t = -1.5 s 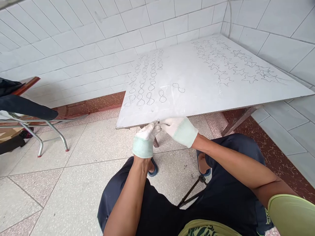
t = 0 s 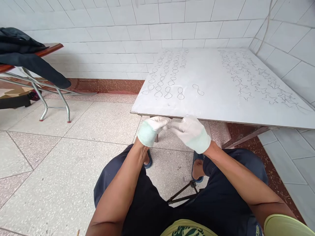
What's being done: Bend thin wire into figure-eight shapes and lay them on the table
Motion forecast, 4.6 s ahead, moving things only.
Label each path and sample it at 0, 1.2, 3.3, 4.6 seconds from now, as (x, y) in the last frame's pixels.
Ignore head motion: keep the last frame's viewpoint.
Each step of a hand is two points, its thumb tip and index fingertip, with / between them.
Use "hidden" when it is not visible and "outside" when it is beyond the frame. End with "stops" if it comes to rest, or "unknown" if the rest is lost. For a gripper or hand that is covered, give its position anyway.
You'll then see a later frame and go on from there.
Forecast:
thin metal wire: (169, 125) (172, 130) (178, 132) (177, 134)
left hand: (171, 120)/(165, 126) (169, 122)/(166, 129) (178, 127)/(175, 130) (175, 134)/(170, 138)
right hand: (170, 127)/(169, 127) (174, 133)/(174, 137) (179, 134)/(186, 140) (178, 130)/(176, 134)

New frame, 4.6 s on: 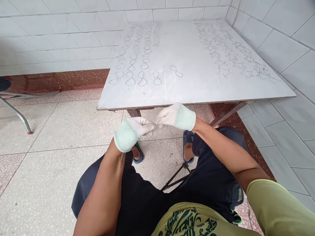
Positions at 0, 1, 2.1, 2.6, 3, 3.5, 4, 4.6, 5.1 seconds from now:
thin metal wire: (157, 126) (149, 110) (151, 118) (152, 117) (153, 117) (153, 117) (154, 118) (157, 112) (156, 115)
left hand: (155, 127)/(150, 132) (145, 111)/(146, 117) (148, 121)/(146, 122) (148, 121)/(146, 124) (150, 119)/(148, 124) (150, 119)/(150, 123) (154, 119)/(152, 121) (152, 118)/(149, 124) (154, 116)/(151, 121)
right hand: (157, 122)/(156, 127) (161, 109)/(163, 116) (157, 117)/(159, 119) (158, 116)/(161, 120) (157, 115)/(161, 120) (157, 115)/(162, 121) (157, 116)/(159, 118) (164, 105)/(170, 115) (158, 113)/(167, 121)

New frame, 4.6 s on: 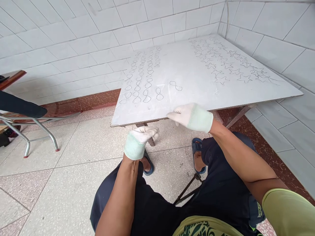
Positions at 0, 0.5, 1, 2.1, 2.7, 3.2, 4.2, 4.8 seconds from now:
thin metal wire: (161, 125) (161, 127) (159, 122) (157, 130) (156, 129) (151, 130) (159, 132) (160, 121)
left hand: (157, 130)/(155, 136) (158, 129)/(157, 133) (156, 125)/(156, 130) (156, 128)/(153, 136) (156, 129)/(151, 138) (148, 124)/(147, 131) (156, 128)/(156, 133) (158, 131)/(153, 124)
right hand: (166, 118)/(173, 126) (163, 125)/(171, 132) (163, 116)/(170, 125) (162, 132)/(164, 136) (160, 130)/(163, 134) (153, 130)/(157, 141) (160, 131)/(162, 138) (162, 119)/(162, 123)

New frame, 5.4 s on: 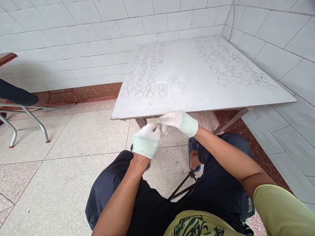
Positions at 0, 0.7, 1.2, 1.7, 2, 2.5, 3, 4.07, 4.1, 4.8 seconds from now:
thin metal wire: (158, 122) (157, 124) (159, 123) (162, 126) (162, 128) (160, 121) (156, 122) (157, 114) (158, 114) (158, 117)
left hand: (158, 126)/(160, 133) (158, 128)/(158, 134) (157, 126)/(158, 136) (161, 128)/(161, 135) (162, 130)/(160, 135) (155, 124)/(156, 123) (150, 118)/(152, 128) (147, 115)/(155, 117) (148, 115)/(155, 117) (154, 120)/(157, 126)
right hand: (156, 121)/(158, 126) (160, 125)/(155, 127) (162, 119)/(161, 124) (163, 127)/(167, 131) (165, 128)/(164, 131) (164, 124)/(166, 127) (162, 125)/(165, 132) (164, 118)/(167, 124) (164, 117)/(166, 123) (161, 118)/(160, 121)

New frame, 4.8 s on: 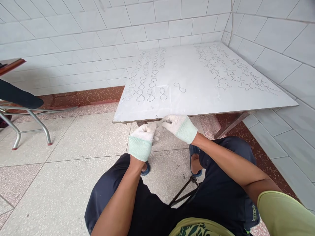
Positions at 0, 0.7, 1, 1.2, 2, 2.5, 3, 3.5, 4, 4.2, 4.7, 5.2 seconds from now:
thin metal wire: (159, 121) (158, 126) (158, 129) (160, 130) (161, 124) (160, 121) (159, 119) (159, 119) (157, 120) (159, 119) (154, 120) (157, 120)
left hand: (155, 123)/(158, 130) (155, 125)/(155, 133) (156, 126)/(156, 134) (157, 126)/(158, 133) (159, 127)/(156, 124) (156, 126)/(154, 122) stops
right hand: (162, 122)/(161, 124) (161, 129)/(158, 132) (163, 129)/(157, 134) (164, 129)/(161, 137) (166, 125)/(165, 130) (164, 121)/(162, 123) (167, 115)/(166, 121) (168, 119)/(162, 117) (168, 123)/(169, 125) (167, 124)/(170, 127) (163, 121)/(163, 128) (162, 118)/(163, 125)

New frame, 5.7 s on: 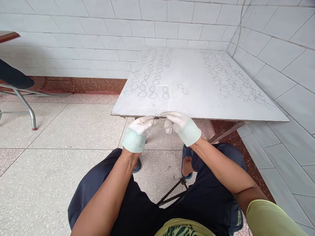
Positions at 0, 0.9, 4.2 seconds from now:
right hand: (164, 116)/(160, 118) (165, 116)/(167, 124) unknown

